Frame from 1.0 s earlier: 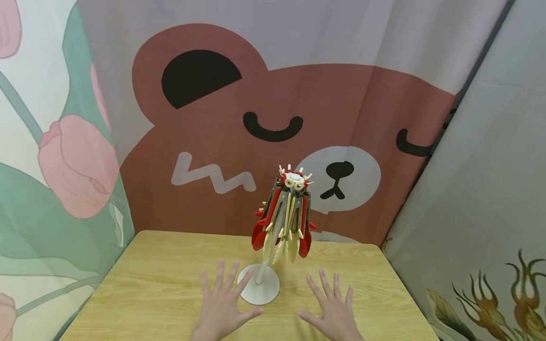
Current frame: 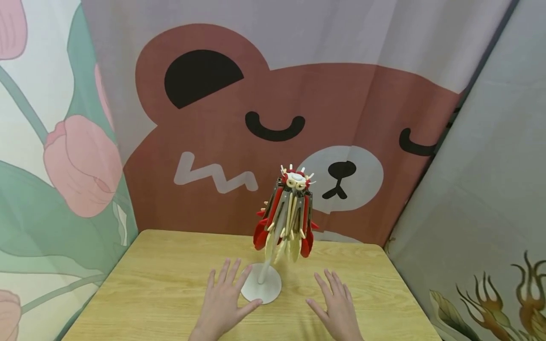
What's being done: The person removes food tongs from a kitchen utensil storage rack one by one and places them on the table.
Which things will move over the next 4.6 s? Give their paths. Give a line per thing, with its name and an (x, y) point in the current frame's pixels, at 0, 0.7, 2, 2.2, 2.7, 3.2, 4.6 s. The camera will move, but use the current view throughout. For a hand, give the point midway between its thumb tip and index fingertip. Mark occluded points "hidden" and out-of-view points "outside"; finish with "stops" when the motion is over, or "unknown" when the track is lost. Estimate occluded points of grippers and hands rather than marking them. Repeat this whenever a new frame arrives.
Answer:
left hand: (258, 284) (258, 277) (264, 251) (265, 247) (272, 236) (275, 229) (284, 203)
right hand: (313, 287) (315, 289) (316, 297) (316, 297) (316, 301) (316, 302) (317, 307)

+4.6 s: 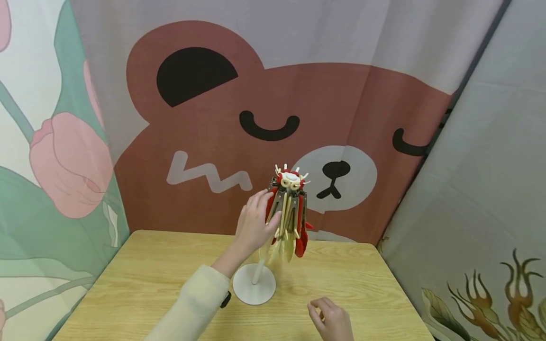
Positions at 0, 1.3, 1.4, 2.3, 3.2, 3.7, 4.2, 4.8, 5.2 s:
left hand: (279, 203) (283, 178) stops
right hand: (311, 307) (312, 312) (312, 312) (311, 313) (311, 317) stops

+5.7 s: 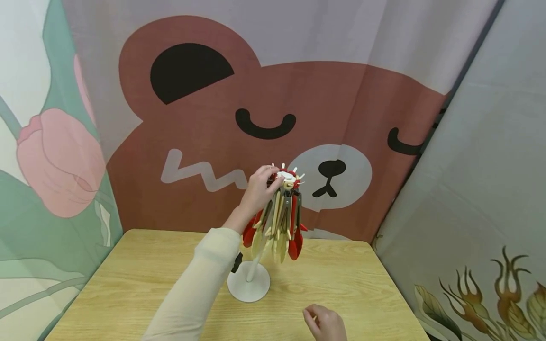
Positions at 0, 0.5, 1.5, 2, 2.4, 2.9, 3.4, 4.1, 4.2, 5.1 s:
right hand: (306, 314) (305, 306) (311, 276) (311, 267) (311, 256) (309, 242) (308, 230) (303, 218) (303, 217) (299, 214)

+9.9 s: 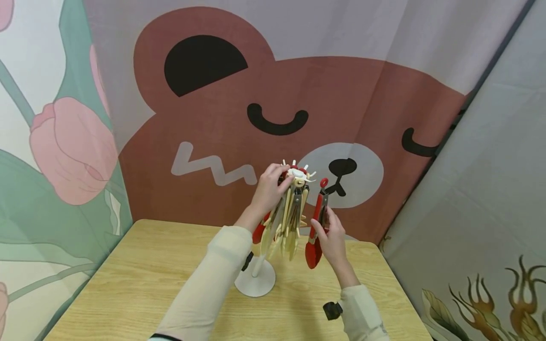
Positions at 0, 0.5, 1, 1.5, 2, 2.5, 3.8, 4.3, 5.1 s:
red and steel food tongs: (318, 223) (322, 227) (320, 234) (321, 242) (318, 251) (313, 260) (304, 277) (301, 284) (297, 294)
right hand: (320, 213) (323, 216) (324, 221) (323, 227) (321, 233) (315, 240) (304, 259) (299, 267) (296, 276)

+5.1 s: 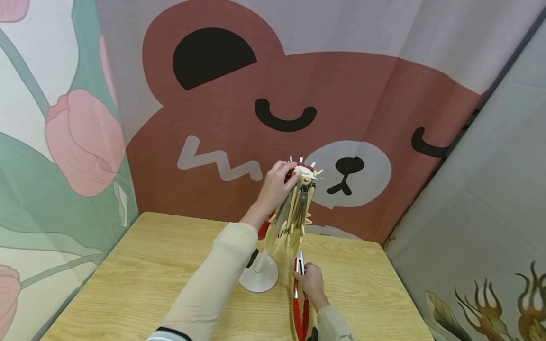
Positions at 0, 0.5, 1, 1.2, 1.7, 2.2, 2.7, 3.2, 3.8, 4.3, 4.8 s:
red and steel food tongs: (300, 291) (298, 294) (295, 296) (294, 295) (291, 296) stops
right hand: (300, 273) (297, 276) (293, 279) (293, 279) (290, 281) (288, 282) (288, 284) (289, 285) (289, 284) (293, 279) (308, 261)

